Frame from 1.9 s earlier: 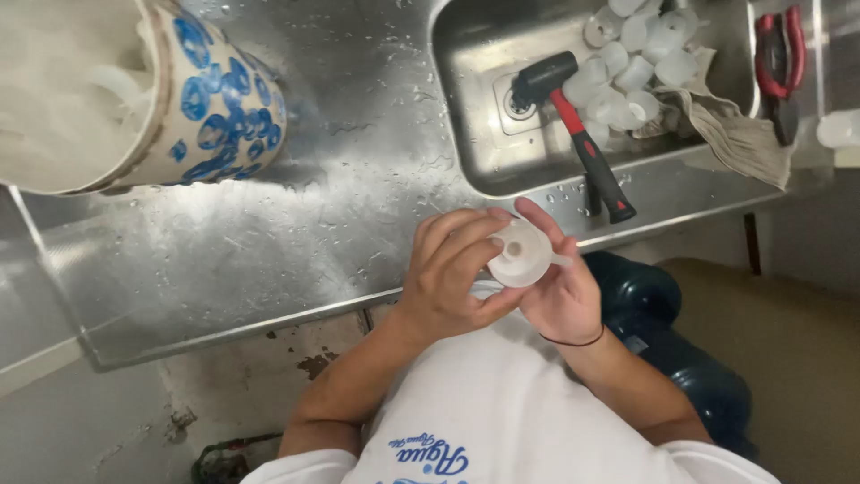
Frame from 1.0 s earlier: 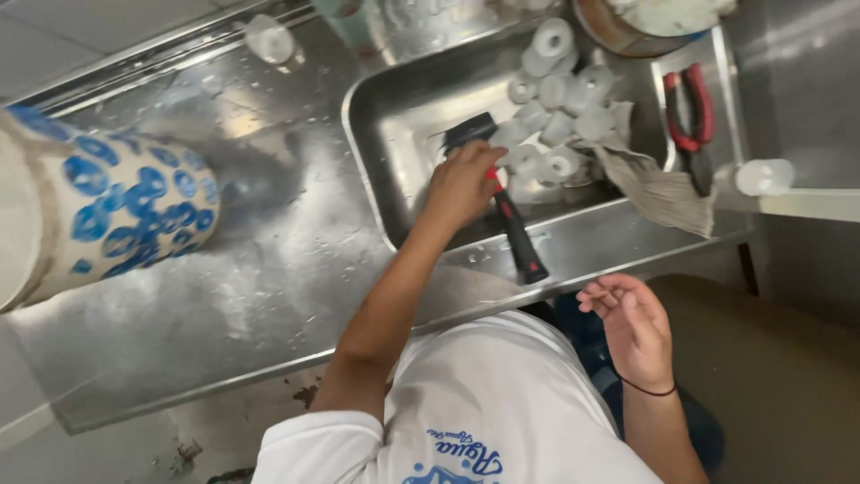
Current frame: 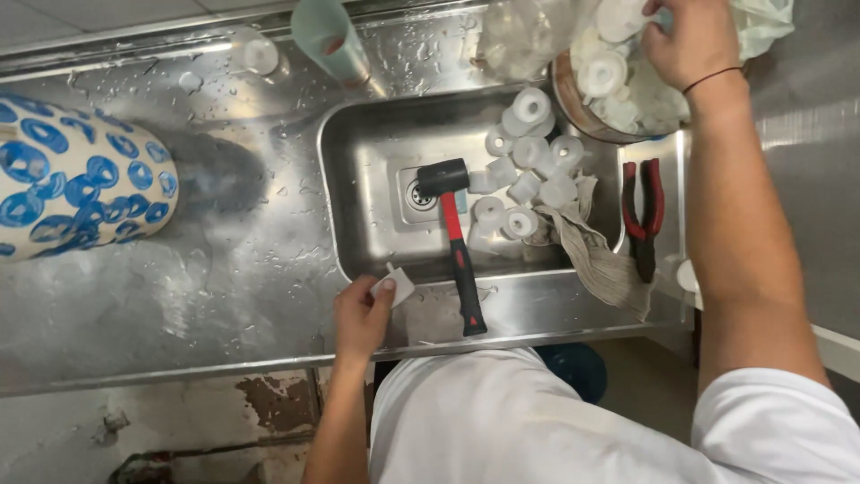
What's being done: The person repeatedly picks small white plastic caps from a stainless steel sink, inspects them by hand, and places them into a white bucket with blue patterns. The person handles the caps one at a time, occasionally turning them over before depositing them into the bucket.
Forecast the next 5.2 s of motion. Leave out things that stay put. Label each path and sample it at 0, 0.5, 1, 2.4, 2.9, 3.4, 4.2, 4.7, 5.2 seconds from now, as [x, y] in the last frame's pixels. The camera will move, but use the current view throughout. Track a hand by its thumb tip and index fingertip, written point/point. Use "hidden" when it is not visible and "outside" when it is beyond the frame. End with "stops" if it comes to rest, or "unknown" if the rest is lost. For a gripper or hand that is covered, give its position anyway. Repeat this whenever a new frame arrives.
white plastic cap: [394, 286] [382, 281] [297, 318] outside hidden hidden hidden hidden hidden
white plastic cap: [481, 181] [481, 181] [481, 181] [481, 181] [481, 181] [487, 176] [390, 281] [391, 277] [302, 312]
left hand: [389, 282]/[382, 304] [386, 261]/[410, 269] [367, 256]/[393, 271] outside [397, 231]/[405, 209] [475, 191]/[481, 166] [369, 273]/[390, 263] [375, 249]/[406, 276] [309, 283]/[328, 309]
right hand: [655, 30]/[651, 12] [673, 6]/outside [380, 310]/[379, 299] [330, 359]/[329, 335] [432, 356]/[434, 335] [564, 298]/[564, 278] [677, 31]/[696, 12] [428, 305]/[435, 287] [289, 338]/[294, 291]

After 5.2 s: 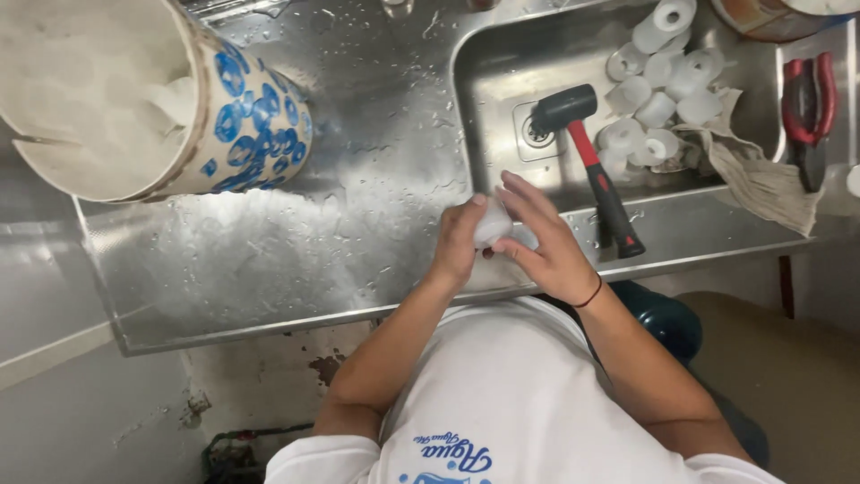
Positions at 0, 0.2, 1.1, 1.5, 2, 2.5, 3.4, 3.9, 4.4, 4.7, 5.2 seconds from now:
white plastic cap: [490, 222] [460, 237] [423, 249] [53, 138] hidden hidden hidden hidden hidden hidden hidden
white plastic cap: [622, 137] [622, 137] [622, 137] [622, 137] [622, 137] [624, 125] [543, 193] [542, 206] [453, 232] [412, 244] [1, 153]
small plastic plug: hidden hidden hidden hidden hidden hidden [824, 12] [554, 221] hidden hidden hidden
left hand: [484, 198]/[499, 227] [453, 209]/[471, 237] [414, 210]/[437, 232] [127, 145]/outside [573, 152]/[580, 137] [617, 144]/[616, 134] [538, 185]/[543, 188] [550, 188]/[542, 210] [457, 220]/[460, 247] [432, 263]/[403, 245] [119, 183]/outside
right hand: [492, 241]/[499, 191] [456, 251]/[447, 209] [433, 246]/[426, 221] [523, 266]/[511, 256] [641, 256]/[631, 237] [794, 146]/[781, 133] [828, 14]/[833, 9] [556, 228]/[581, 215] [453, 246]/[450, 223] [468, 247]/[488, 182] [509, 270]/[505, 248]

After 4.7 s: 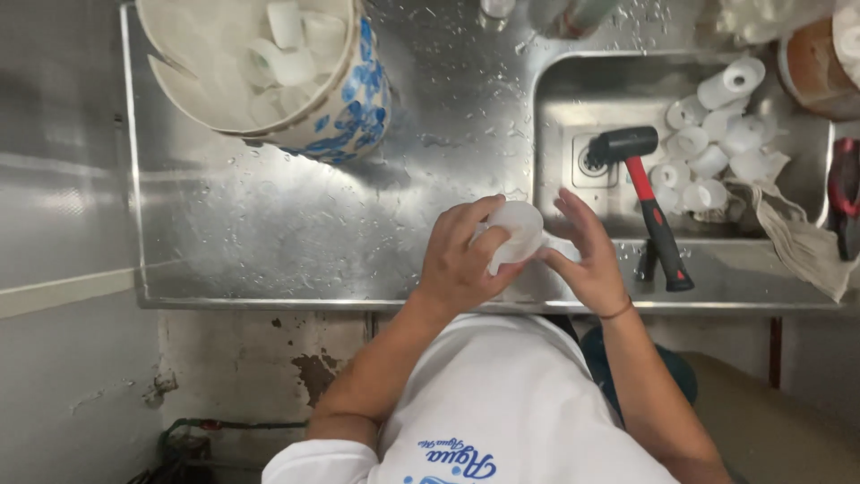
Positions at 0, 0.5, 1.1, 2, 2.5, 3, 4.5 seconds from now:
white plastic cap: [512, 233] [256, 44] hidden hidden hidden hidden hidden
white plastic cap: [742, 77] [742, 77] [742, 77] [711, 152] [714, 176] [662, 193] [519, 242]
left hand: [528, 254]/[506, 231] [327, 102]/[145, 88] [639, 164]/[656, 154] [673, 180]/[661, 185] [672, 218]/[688, 204] [609, 191]/[633, 201] [510, 229]/[525, 248]
right hand: [537, 252]/[567, 194] [563, 284]/[559, 263] [696, 285]/[694, 267] outside outside outside [508, 249]/[512, 230]

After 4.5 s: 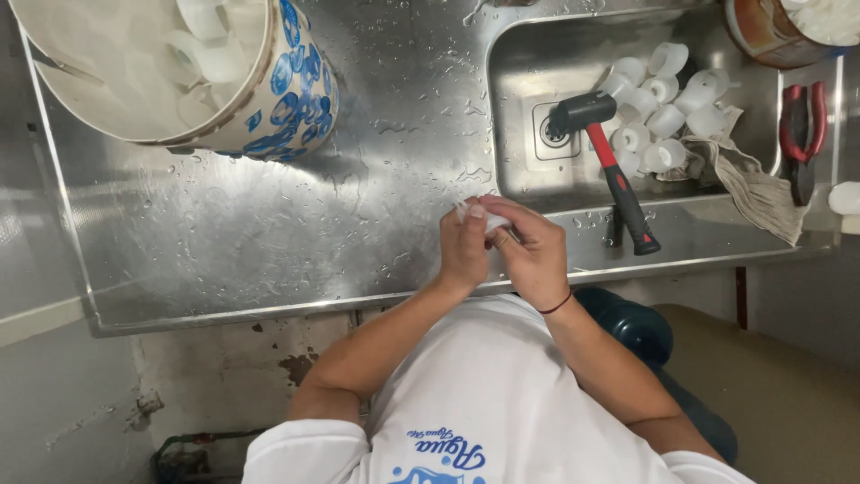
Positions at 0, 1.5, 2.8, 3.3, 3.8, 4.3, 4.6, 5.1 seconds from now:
white plastic cap: [489, 219] [523, 226] [521, 215] [470, 218] [144, 1] hidden hidden hidden
white plastic cap: hidden hidden hidden hidden [616, 88] [616, 88] [610, 87] [606, 158]
left hand: [479, 206]/[497, 223] [511, 208]/[526, 237] [508, 198]/[524, 229] [495, 231]/[448, 215] [223, 159]/outside [605, 145]/[604, 124] [617, 103]/[599, 71] [617, 176]/[592, 139]
right hand: [479, 227]/[481, 207] [531, 235]/[525, 201] [533, 239]/[526, 192] [588, 309]/[577, 320] [547, 290]/[544, 287] [638, 307]/[625, 303] [781, 275]/[733, 257] outside

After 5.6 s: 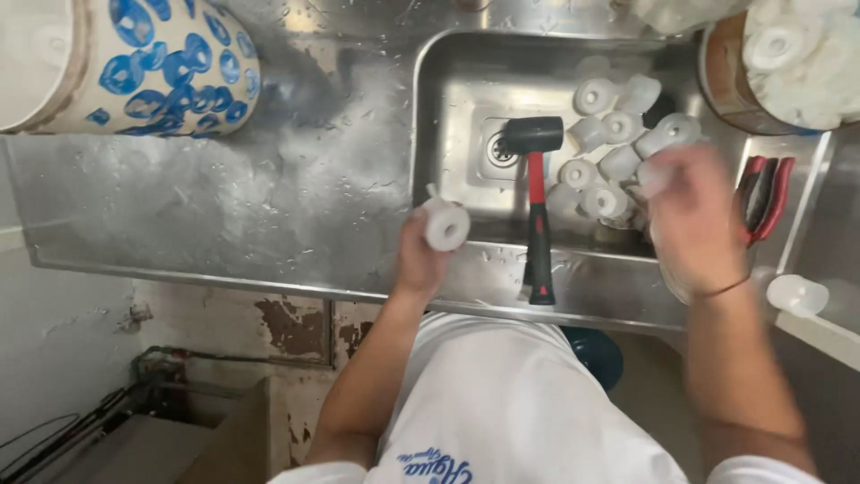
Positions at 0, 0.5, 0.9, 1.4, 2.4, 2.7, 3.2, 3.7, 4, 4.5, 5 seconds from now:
white plastic cap: [446, 226] [403, 264] [308, 271] outside hidden hidden hidden hidden hidden hidden hidden
white plastic cap: [594, 97] [594, 97] [594, 97] [594, 97] [579, 93] [576, 109] [478, 226] [508, 210] [495, 226] [381, 254] [272, 233]
small plastic plug: hidden hidden hidden hidden hidden hidden hidden [720, 178] [499, 244] hidden hidden
left hand: [419, 211]/[448, 211] [410, 236]/[425, 251] [310, 244]/[333, 256] outside [546, 105]/[562, 99] [559, 133]/[551, 133] [465, 244]/[462, 240] [494, 200]/[508, 211] [491, 201]/[497, 221] [394, 239]/[383, 263] [247, 235]/[257, 218]
right hand: [655, 192]/[657, 165] [383, 285]/[393, 236] [293, 287]/[301, 245] [372, 299]/[376, 274] [594, 345]/[599, 323] [740, 235]/[740, 211] [829, 18]/[840, 13] [716, 186]/[742, 176] [499, 251]/[506, 236] [360, 283]/[367, 232] [322, 282]/[340, 217]

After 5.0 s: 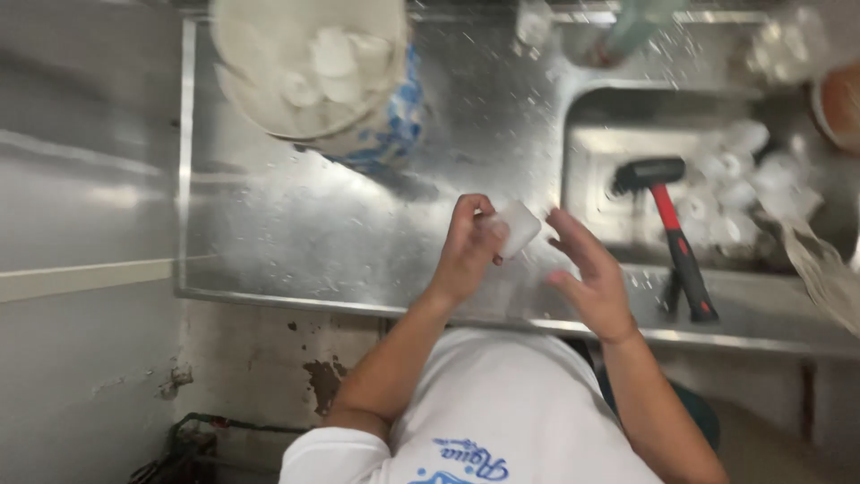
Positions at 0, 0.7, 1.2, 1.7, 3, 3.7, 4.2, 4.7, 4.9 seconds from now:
white plastic cap: [512, 229] [397, 41] hidden hidden hidden hidden hidden hidden hidden
white plastic cap: [704, 167] [704, 167] [704, 167] [721, 156] [657, 227] [619, 248] [547, 247] [458, 204] [313, 31]
small bluish plastic plug: hidden hidden hidden hidden hidden [627, 262] [543, 200] [408, 100] [327, 41]
left hand: [502, 226]/[492, 218] [361, 116]/[326, 81] [682, 180]/[691, 163] [723, 174]/[717, 145] [632, 198]/[662, 213] [613, 218]/[617, 250] [530, 227]/[552, 241] [489, 221]/[447, 198] [371, 63]/outside
right hand: [545, 277]/[558, 219] [622, 321]/[617, 306] [747, 341]/[746, 325] outside unknown

